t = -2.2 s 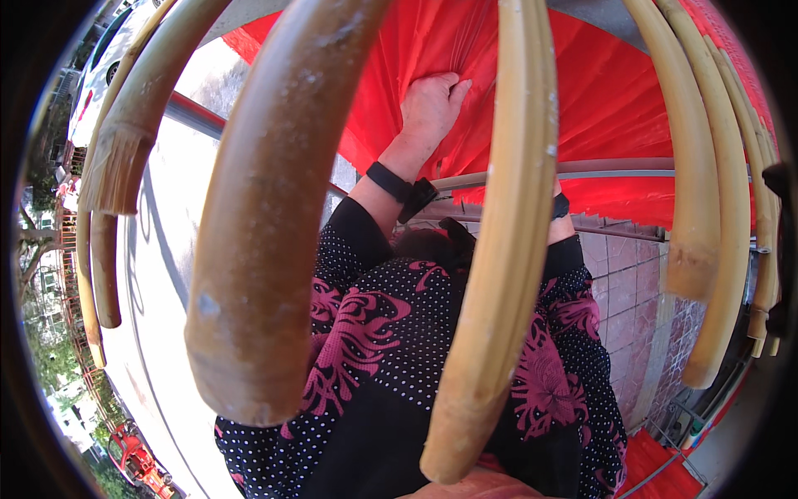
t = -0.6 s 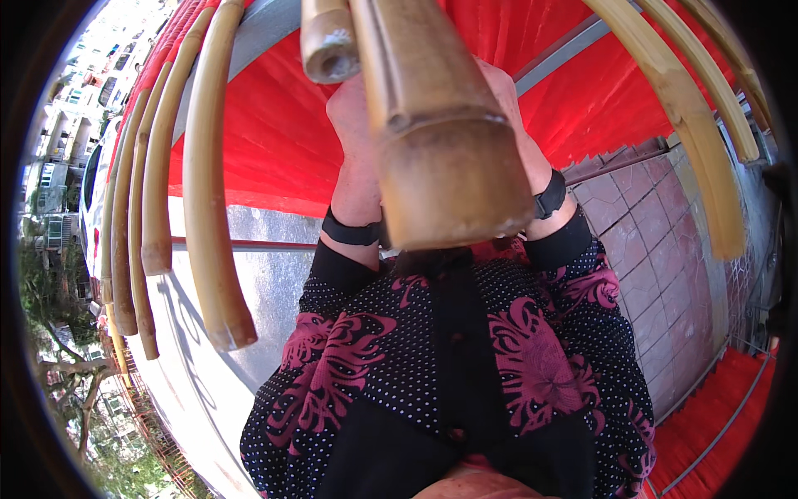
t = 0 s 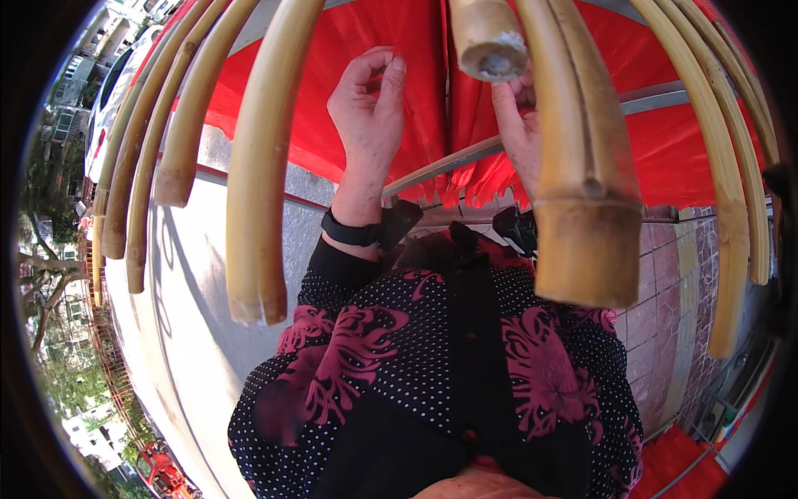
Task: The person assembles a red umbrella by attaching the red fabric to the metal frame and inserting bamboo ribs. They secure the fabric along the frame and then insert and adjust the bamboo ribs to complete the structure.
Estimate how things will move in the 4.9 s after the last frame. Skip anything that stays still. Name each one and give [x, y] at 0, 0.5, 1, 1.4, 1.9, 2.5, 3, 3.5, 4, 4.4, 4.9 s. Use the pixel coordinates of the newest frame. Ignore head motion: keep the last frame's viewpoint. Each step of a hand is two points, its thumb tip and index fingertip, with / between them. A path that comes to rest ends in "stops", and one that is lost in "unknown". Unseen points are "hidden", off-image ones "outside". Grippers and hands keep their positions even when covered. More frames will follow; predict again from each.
red hanging fabric strands: [430, 87] [439, 40] [380, 33] [477, 50] [451, 65] [448, 65] [462, 62] [485, 62] [384, 53] [399, 50] [492, 34]
left hand: [400, 62]/[395, 59] [439, 75]/[439, 65] [416, 44]/[411, 51] [399, 53]/[398, 53] [430, 85]/[418, 99] [433, 91]/[423, 103] [419, 99]/[402, 114] [407, 111]/[397, 119] [434, 80]/[417, 84] [395, 68]/[388, 66] [397, 71]/[413, 51]
right hand: [491, 79]/[506, 62] [443, 57]/[447, 51] [486, 61]/[484, 57] [480, 67]/[489, 53] [455, 79]/[479, 76] [453, 87]/[477, 96] [446, 97]/[470, 106] [456, 116]/[462, 116] [433, 121]/[444, 120] [446, 90]/[455, 88] [478, 85]/[497, 57]

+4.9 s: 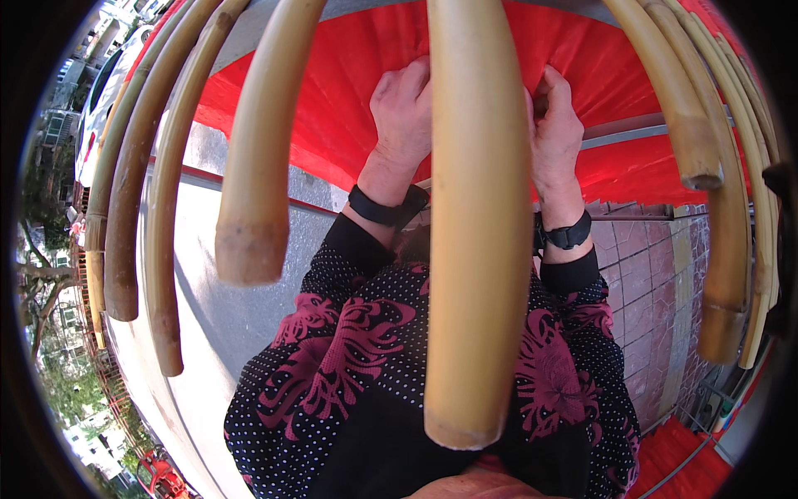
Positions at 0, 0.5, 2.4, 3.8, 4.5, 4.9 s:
red hanging fabric strands: [534, 50] [537, 59] [473, 80] [470, 81] [476, 83] [469, 82]
left hand: [433, 79]/[455, 60] [474, 86]/[474, 63] [436, 65]/[429, 73] [436, 76]/[416, 65] [449, 106]/[435, 102] [432, 106]/[420, 100]
right hand: [514, 100]/[535, 73] [502, 110]/[502, 81] [507, 75]/[516, 73] [493, 93]/[504, 98] [486, 110]/[504, 122] [487, 118]/[499, 126]

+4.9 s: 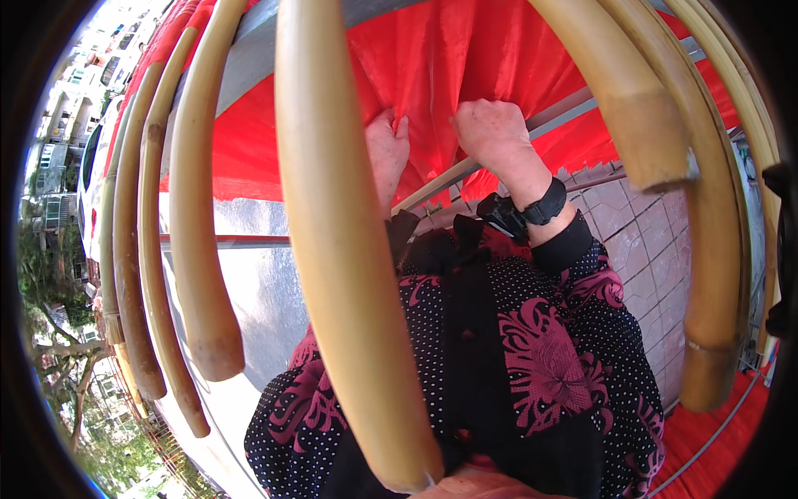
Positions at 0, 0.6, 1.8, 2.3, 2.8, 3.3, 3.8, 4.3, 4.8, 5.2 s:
red hanging fabric strands: [430, 87] [427, 84] [454, 89] [462, 68] [460, 87] [468, 88] [460, 92] [456, 101] [450, 109] [467, 77]
left hand: [402, 120]/[390, 117] [406, 126]/[393, 150] [430, 55]/[427, 36] [462, 87]/[455, 79] [430, 87]/[434, 83] [431, 88]/[439, 88] [433, 96]/[423, 84] [428, 119]/[428, 111] [427, 120]/[436, 105] [420, 105]/[426, 95]
right hand: [457, 120]/[471, 123] [462, 126]/[463, 125] [449, 150]/[452, 152] [445, 148]/[446, 146] [522, 104]/[520, 89] [516, 94]/[546, 60] [511, 101]/[503, 85] [499, 119]/[497, 117] [496, 124]/[493, 118] [471, 150]/[463, 131]

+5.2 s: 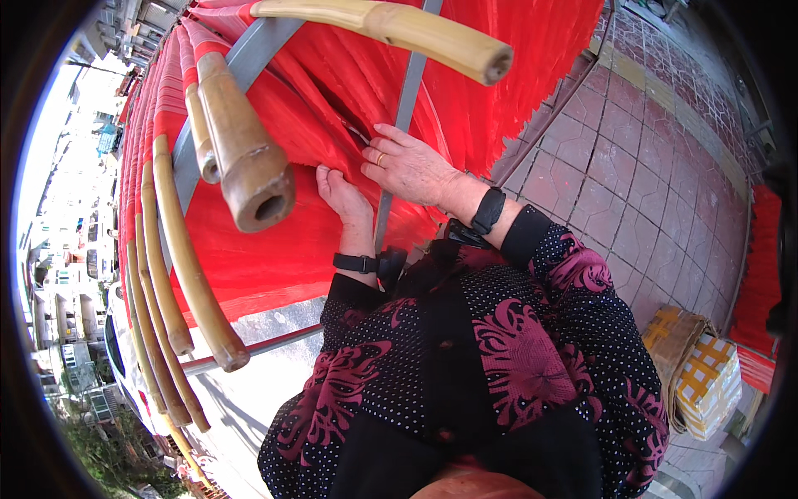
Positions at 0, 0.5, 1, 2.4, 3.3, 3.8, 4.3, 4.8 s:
red hanging fabric strands: [349, 125] [339, 130] [336, 129] [345, 119] [346, 121] [331, 133] [313, 121] [313, 121]
left hand: [335, 168]/[334, 158] [336, 156]/[339, 148] [352, 141]/[353, 133] [347, 132]/[340, 134] [342, 132]/[331, 132] [299, 136]/[296, 140] [326, 124]/[286, 117] [330, 139]/[286, 125]
right hand: [385, 177]/[370, 167] [410, 145]/[400, 136] [368, 163]/[363, 127] [359, 134]/[360, 129] [350, 136]/[340, 122] [348, 126]/[347, 125] [430, 112]/[424, 108] [392, 223]/[372, 82]

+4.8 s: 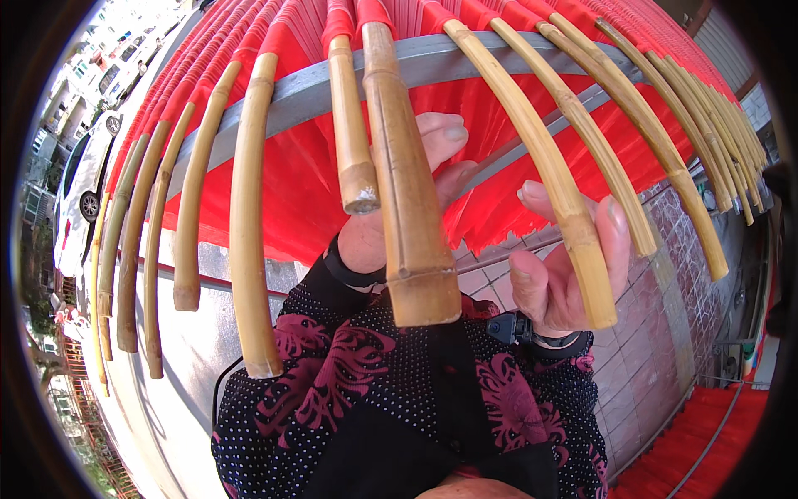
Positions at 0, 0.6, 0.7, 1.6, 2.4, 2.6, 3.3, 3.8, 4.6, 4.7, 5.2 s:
short thin bamboo pole: [350, 125] [389, 98] [401, 103] [355, 128] [358, 121] [358, 121] [358, 121] [358, 121] [358, 121] [358, 121] hidden
thick brown bamboo pole: [401, 175] [484, 161] [495, 161] [473, 163] [437, 170] stops
yellow bamboo pole with a knot: [545, 156] [545, 156] [545, 156] [545, 156] [595, 146] [586, 157] [533, 184] [538, 183] [335, 158] stops
thin ridged bamboo pole: [583, 122] [583, 122] [583, 122] [583, 122] [583, 122] [583, 122] [640, 135] [621, 142] [598, 150] [577, 155] [433, 122]
long tan bamboo pole: [655, 131] [655, 131] [655, 131] [655, 131] [655, 131] [655, 131] [655, 131] [655, 131] [692, 156] [686, 160] [559, 161]
left hand: [462, 155]/[456, 121] [443, 198]/[419, 133] [442, 195]/[423, 124] [441, 356]/[373, 350] [547, 184]/[563, 155] [551, 163]/[573, 122] [541, 153]/[561, 92] [539, 174]/[571, 114] [571, 169]/[593, 126] [563, 153]/[578, 110] [524, 134]/[523, 118]
right hand: [495, 262]/[588, 181] [488, 310]/[659, 274] [488, 325]/[658, 289] [451, 290]/[512, 218] [551, 273]/[661, 223] [516, 256]/[646, 212] [569, 242]/[680, 202] [536, 256]/[675, 213] [656, 271]/[737, 241] [646, 257]/[732, 234] [593, 166]/[596, 148]

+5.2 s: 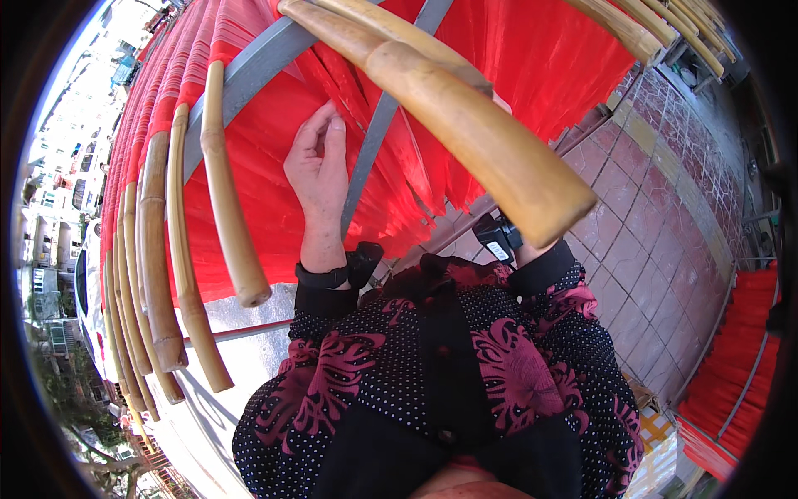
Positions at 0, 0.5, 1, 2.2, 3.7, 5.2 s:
red hanging fabric strands: [399, 150] [399, 150] [403, 148] [412, 88] [433, 92] [426, 100]
left hand: [335, 121]/[332, 104] [413, 166]/[397, 133] [395, 201]/[383, 181] [363, 115]/[351, 99] [421, 77]/[409, 74] [401, 93]/[401, 92]
right hand: [444, 103]/[442, 80] [417, 130]/[424, 112] [400, 107]/[416, 92] [404, 122]/[412, 125] [429, 114]/[428, 107] [425, 90]/[417, 87]

